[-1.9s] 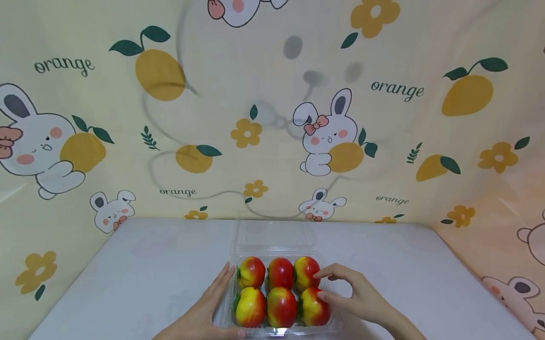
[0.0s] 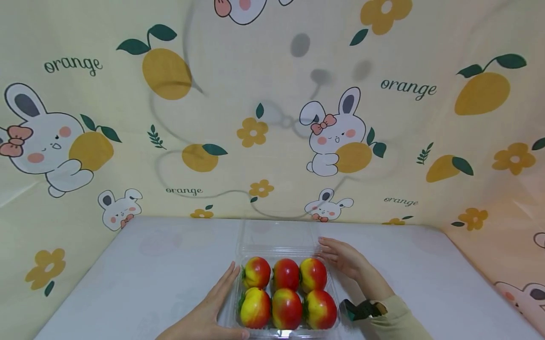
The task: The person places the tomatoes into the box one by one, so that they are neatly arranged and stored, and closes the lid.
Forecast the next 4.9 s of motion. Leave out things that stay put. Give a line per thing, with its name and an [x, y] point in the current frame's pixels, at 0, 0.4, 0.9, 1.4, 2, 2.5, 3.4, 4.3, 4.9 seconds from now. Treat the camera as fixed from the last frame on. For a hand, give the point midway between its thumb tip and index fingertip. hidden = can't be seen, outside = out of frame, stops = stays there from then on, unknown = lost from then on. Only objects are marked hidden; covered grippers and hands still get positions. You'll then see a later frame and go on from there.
clear plastic clamshell box: [285, 286] [285, 285] [285, 284] [285, 283] [286, 282] [280, 272] stops
left hand: [251, 291] [251, 291] [250, 291] [250, 291] [251, 291] [247, 280] [247, 282] unknown
right hand: [324, 240] [323, 238] [323, 239] [324, 235] [325, 229] [321, 224] [326, 222] [333, 219] [330, 225]

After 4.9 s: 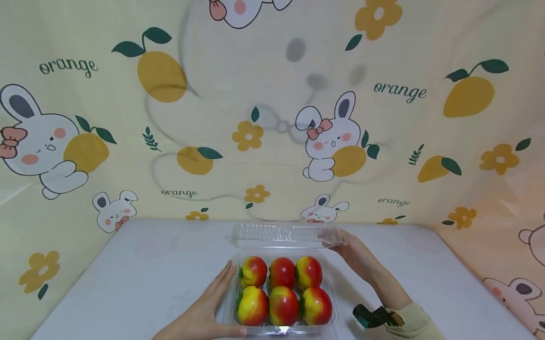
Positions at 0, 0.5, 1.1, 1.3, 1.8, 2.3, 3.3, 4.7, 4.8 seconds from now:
right hand: [328, 228] [328, 233] [331, 238] [331, 240] [331, 242] [331, 246] [336, 272] [332, 280] [333, 281]

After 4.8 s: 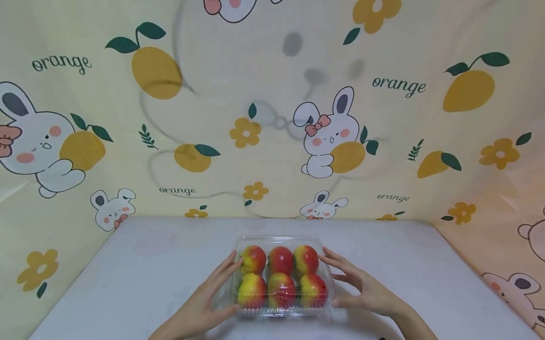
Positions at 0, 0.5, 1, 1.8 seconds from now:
left hand: [249, 282] [241, 281] [240, 286] [239, 287]

